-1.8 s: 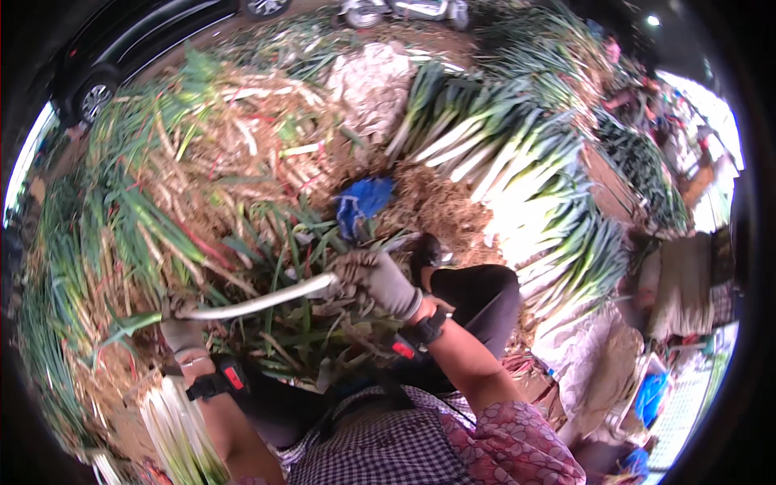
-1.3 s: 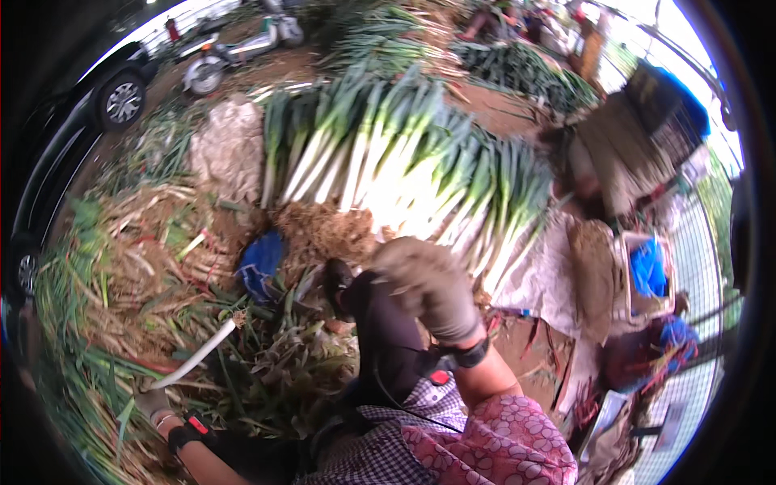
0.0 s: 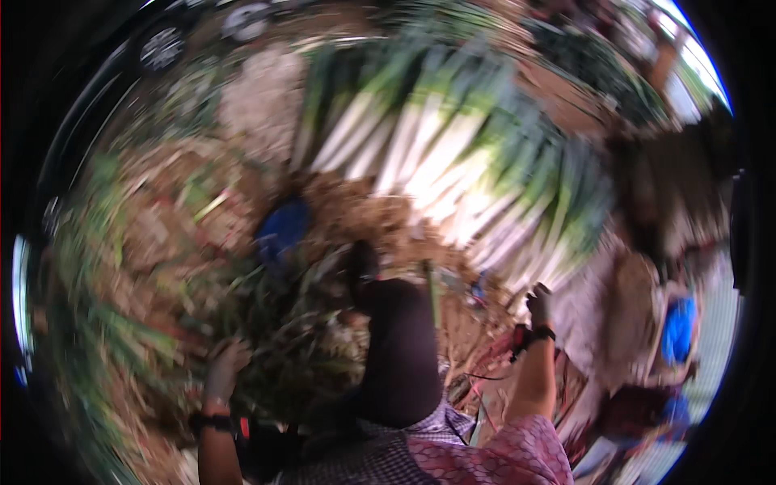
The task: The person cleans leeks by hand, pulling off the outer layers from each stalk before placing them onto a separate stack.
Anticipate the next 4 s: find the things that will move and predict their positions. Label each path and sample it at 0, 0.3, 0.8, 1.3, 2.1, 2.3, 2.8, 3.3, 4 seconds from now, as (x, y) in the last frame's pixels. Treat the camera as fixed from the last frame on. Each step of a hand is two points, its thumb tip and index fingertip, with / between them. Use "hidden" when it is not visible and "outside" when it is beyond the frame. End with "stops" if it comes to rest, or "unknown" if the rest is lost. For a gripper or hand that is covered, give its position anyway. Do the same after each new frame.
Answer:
leek with three long green leaves: (147, 371) (147, 371) (132, 360) (123, 394) (102, 452) (123, 433) (108, 443) (108, 440) (108, 450)
left hand: (234, 344)/(238, 338) (242, 344)/(247, 344) (219, 341)/(223, 339) (181, 358)/(187, 353) (142, 396)/(145, 384) (142, 398)/(147, 382) (156, 392)/(159, 376) (161, 387)/(160, 375) (168, 386)/(170, 380)
right hand: (535, 288)/(534, 280) (452, 226)/(447, 203) (267, 378)/(262, 372) (259, 388)/(248, 372) (273, 397)/(265, 379) (243, 378)/(231, 361) (175, 390)/(175, 383) (171, 388)/(168, 377) (175, 396)/(168, 384)

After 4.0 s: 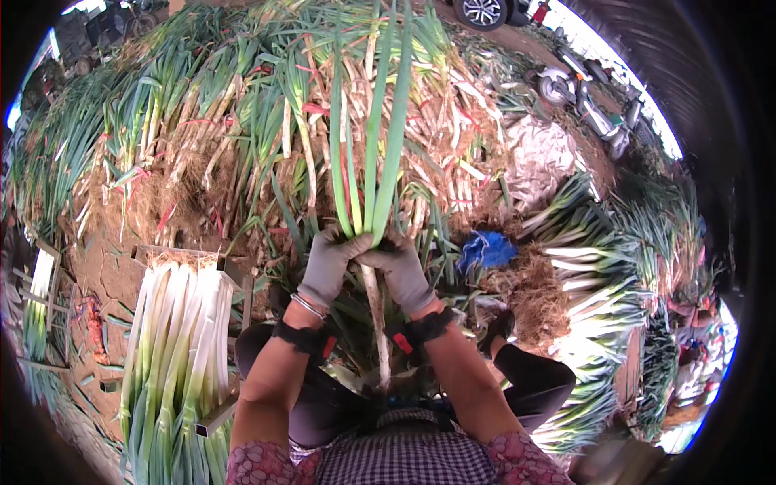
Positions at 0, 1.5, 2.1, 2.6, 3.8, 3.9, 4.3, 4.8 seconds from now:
leek with three long green leaves: (365, 255) (364, 245) (351, 237) (329, 232) (345, 232) (348, 231) (353, 246) (330, 217)
left hand: (369, 238)/(368, 233) (370, 231)/(365, 225) (353, 216)/(349, 225) (324, 211)/(328, 212) (351, 210)/(341, 213) (354, 212)/(345, 209) (346, 231)/(347, 233) (330, 199)/(329, 206)
right hand: (362, 255)/(365, 234) (367, 271)/(378, 257) (371, 275)/(380, 257) (406, 297)/(410, 288) (367, 273)/(382, 248) (360, 266)/(373, 246) (360, 273)/(372, 265) (433, 303)/(432, 295)

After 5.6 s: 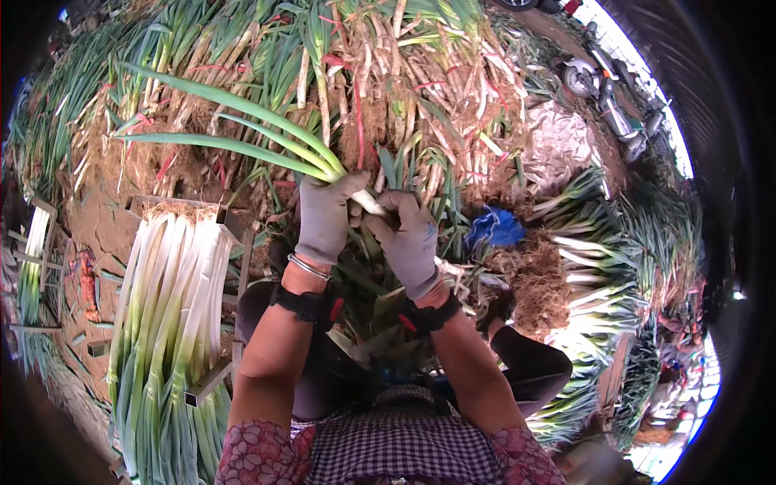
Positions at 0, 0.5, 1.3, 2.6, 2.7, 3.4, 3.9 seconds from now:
leek with three long green leaves: (359, 194) (359, 202) (327, 184) (301, 184) (299, 178) (287, 171) (295, 193)
left hand: (364, 171)/(361, 183) (362, 181)/(363, 191) (352, 187)/(357, 200) (268, 155)/(273, 164) (269, 154)/(274, 163) (357, 182)/(364, 196) (347, 185)/(365, 204)
right hand: (367, 220)/(382, 205) (369, 226)/(386, 214) (411, 288)/(418, 280) (475, 307)/(463, 307) (482, 308)/(484, 290) (430, 225)/(434, 210) (380, 211)/(386, 197)

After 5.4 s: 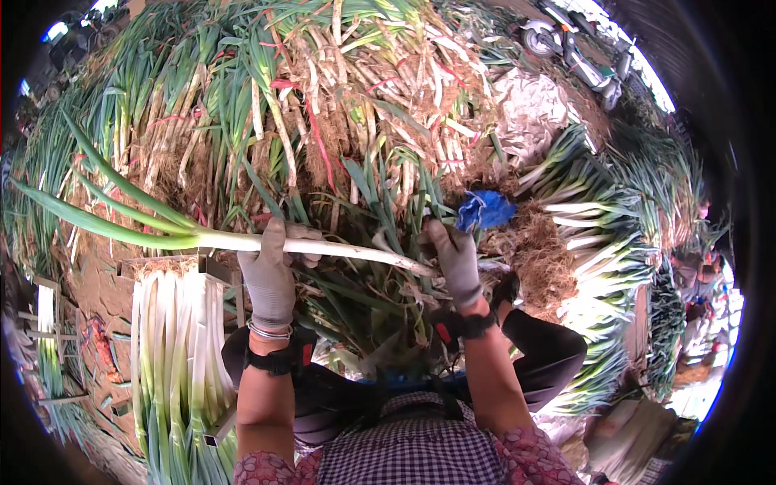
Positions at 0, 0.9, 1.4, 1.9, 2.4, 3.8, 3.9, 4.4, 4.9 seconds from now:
leek with three long green leaves: (242, 241) (282, 229) (242, 228) (251, 234) (298, 201) (404, 247) (406, 244) (635, 374) hidden
left hand: (276, 218)/(308, 234) (250, 203)/(297, 181) (298, 207)/(320, 202) (329, 212)/(348, 210) (381, 206)/(404, 207) (381, 200)/(396, 202) (357, 182)/(365, 184) (599, 278)/(601, 265) (416, 251)/(411, 249)
right hand: (425, 231)/(424, 236) (334, 267)/(335, 252) (380, 263)/(394, 238) (385, 222)/(390, 220) (429, 261)/(432, 254) (457, 308)/(461, 301) (468, 313)/(471, 303) (574, 405)/(575, 400) (522, 423)/(523, 423)

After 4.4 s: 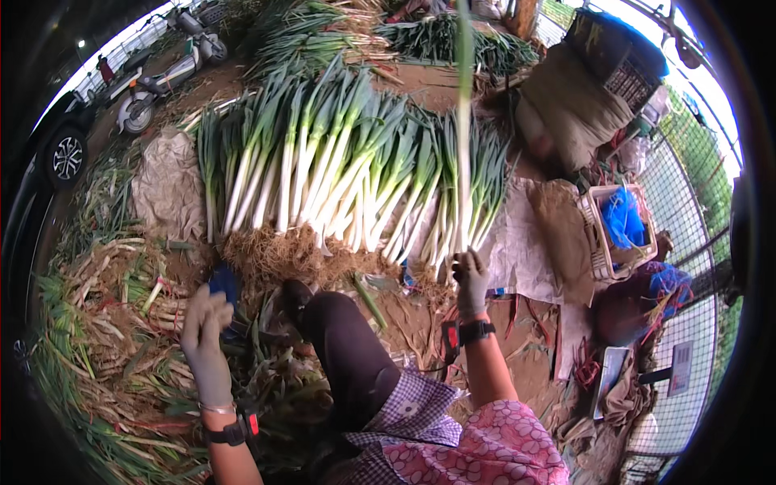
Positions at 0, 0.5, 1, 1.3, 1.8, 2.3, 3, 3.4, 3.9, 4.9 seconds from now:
thick leek with broad green leaves: (138, 443) (138, 443) (138, 443) (138, 443) (124, 438) outside outside outside outside outside
left hand: (207, 311)/(206, 288) (216, 415)/(218, 413) (207, 443)/(212, 437) (184, 481)/(180, 468) outside (171, 484)/(166, 469) (168, 481)/(166, 479) outside/(159, 484) outside/(155, 475) outside/(161, 476)
right hand: (464, 254)/(461, 245) (491, 274)/(494, 269) (214, 263)/(202, 256) (200, 427)/(201, 425) (181, 434)/(179, 430) (255, 449)/(245, 440) (198, 480)/(191, 476) (215, 475)/(191, 462) outside/(182, 478) (266, 433)/(237, 428)

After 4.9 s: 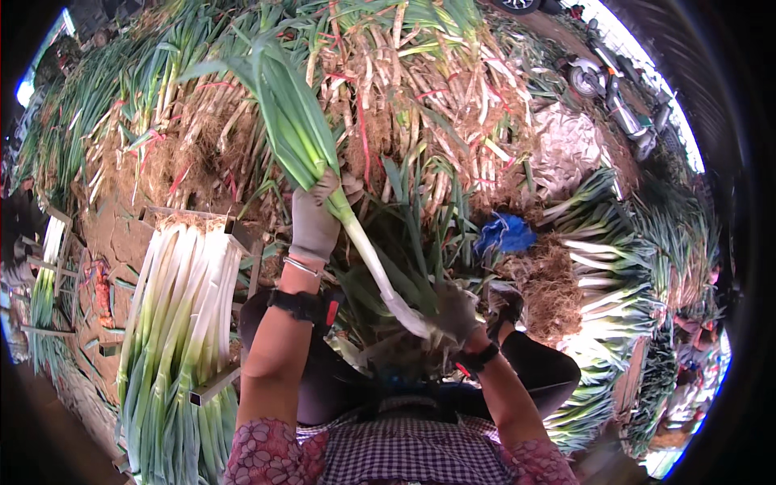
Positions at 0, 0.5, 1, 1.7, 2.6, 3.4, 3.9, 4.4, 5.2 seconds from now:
thick leek with broad green leaves: (353, 228) (376, 226) (382, 225) (342, 152) (348, 176) (359, 179) (447, 252) (534, 333) (614, 343)
left hand: (326, 169)/(342, 165) (367, 196)/(363, 174) (377, 186)/(370, 168) (380, 181)/(387, 185) (358, 163)/(362, 165) (368, 160)/(376, 163) (393, 181)/(399, 187) (393, 241)/(393, 244) (545, 263)/(546, 268)
right hand: (422, 315)/(424, 281) (380, 244)/(389, 232) (389, 245)/(393, 236) (395, 279)/(400, 267) (447, 294)/(440, 280) (466, 312)/(479, 286) (512, 371)/(520, 346) (553, 390)/(567, 366) (585, 409)/(588, 391)

